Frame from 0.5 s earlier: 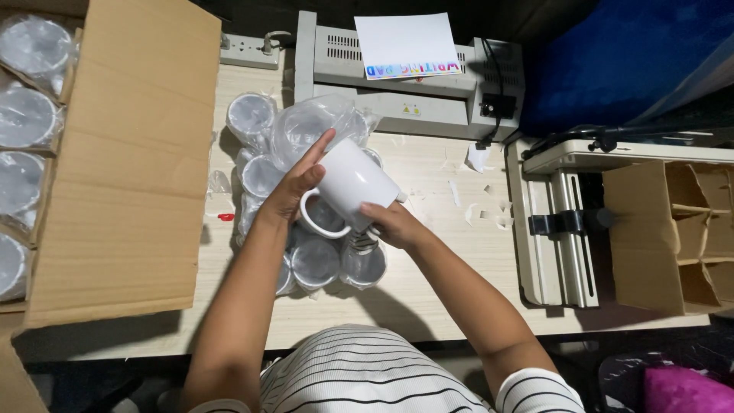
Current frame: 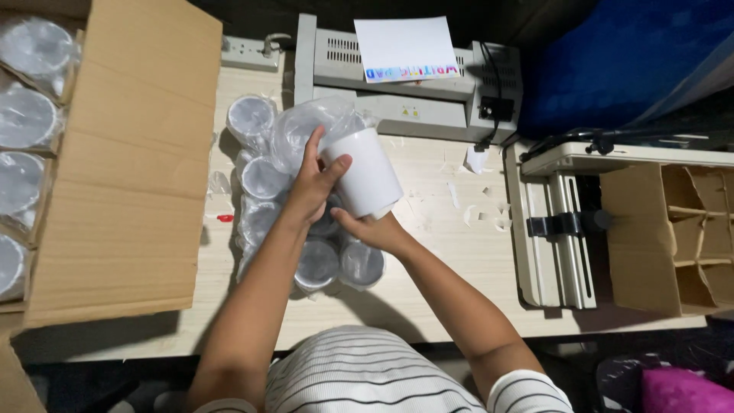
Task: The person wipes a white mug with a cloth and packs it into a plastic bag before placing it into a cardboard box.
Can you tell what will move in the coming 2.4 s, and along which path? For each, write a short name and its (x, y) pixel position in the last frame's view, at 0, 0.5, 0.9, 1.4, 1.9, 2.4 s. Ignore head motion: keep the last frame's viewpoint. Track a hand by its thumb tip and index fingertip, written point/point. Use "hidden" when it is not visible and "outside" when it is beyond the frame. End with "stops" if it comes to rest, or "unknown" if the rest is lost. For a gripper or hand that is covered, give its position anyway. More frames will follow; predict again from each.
white ceramic mug: (362, 173) (367, 168) (371, 196) (371, 178) (388, 170) (385, 185)
striped white cloth: (380, 213) (374, 221) (415, 190) (438, 185) (425, 163) (408, 170)
left hand: (346, 160)/(324, 131) (326, 164)/(348, 167) (329, 167)/(359, 171) (337, 172)/(338, 167) (385, 195)/(379, 184) (361, 176)/(367, 167)
right hand: (338, 213)/(336, 190) (417, 162)/(369, 157) (418, 161)/(402, 178) (481, 168)/(440, 167) (403, 184)/(397, 179) (375, 214)/(373, 188)

